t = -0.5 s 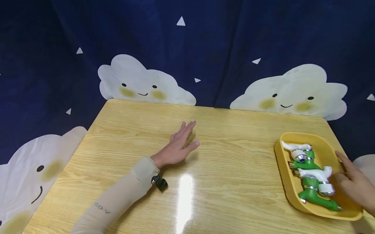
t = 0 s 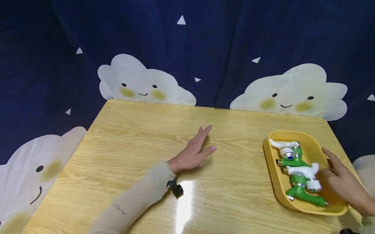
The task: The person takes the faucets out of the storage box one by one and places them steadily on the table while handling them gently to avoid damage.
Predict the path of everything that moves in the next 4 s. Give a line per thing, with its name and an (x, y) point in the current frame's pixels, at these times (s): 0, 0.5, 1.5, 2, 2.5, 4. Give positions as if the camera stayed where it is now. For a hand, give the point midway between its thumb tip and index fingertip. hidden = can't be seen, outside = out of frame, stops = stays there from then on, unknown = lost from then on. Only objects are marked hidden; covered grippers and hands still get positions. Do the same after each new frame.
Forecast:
yellow plastic storage box: (304, 172) (293, 169) (264, 162) (255, 160) (244, 159) (215, 154)
left hand: (214, 134) (229, 137) (240, 148) (233, 148) (223, 146) (194, 143)
right hand: (324, 156) (311, 153) (284, 147) (275, 145) (266, 144) (238, 141)

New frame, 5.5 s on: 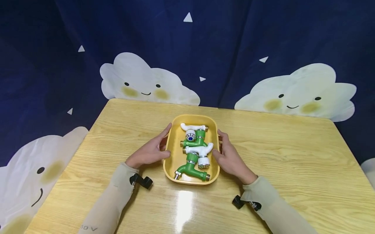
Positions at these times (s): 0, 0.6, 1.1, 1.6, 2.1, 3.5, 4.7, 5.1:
left hand: (172, 139) (168, 137) (168, 135) (169, 134) (171, 133) (171, 124) (177, 129) (172, 135)

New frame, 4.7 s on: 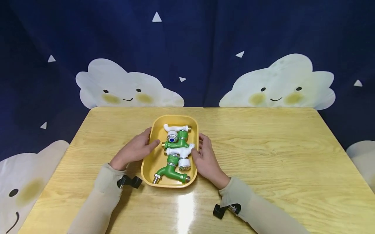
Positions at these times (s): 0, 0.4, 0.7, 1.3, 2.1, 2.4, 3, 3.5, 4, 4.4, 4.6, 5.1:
left hand: (160, 133) (156, 139) stops

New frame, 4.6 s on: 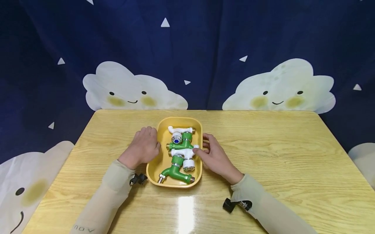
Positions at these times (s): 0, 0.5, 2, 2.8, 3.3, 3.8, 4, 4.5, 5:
right hand: (198, 142) (202, 138) (201, 134) (193, 141) (187, 148) (180, 157) (178, 157) (170, 164) (169, 170)

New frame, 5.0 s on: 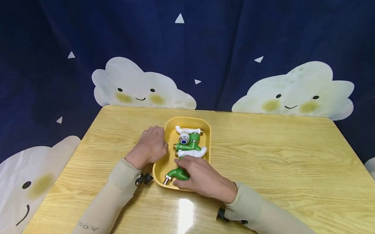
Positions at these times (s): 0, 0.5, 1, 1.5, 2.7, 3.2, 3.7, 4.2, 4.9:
right hand: (176, 171) (177, 175) (181, 180) stops

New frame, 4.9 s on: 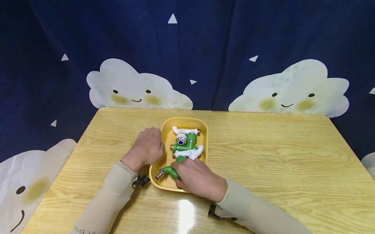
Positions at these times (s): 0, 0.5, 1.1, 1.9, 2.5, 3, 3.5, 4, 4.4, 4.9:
green plastic faucet: (175, 171) (175, 169) (175, 168) (177, 170) (179, 169) (180, 166) (182, 162) (183, 159) (183, 157) (184, 156)
right hand: (178, 178) (179, 175) (178, 174) (179, 176) (179, 172) (181, 169) (182, 164) (183, 160) (185, 159) (185, 158)

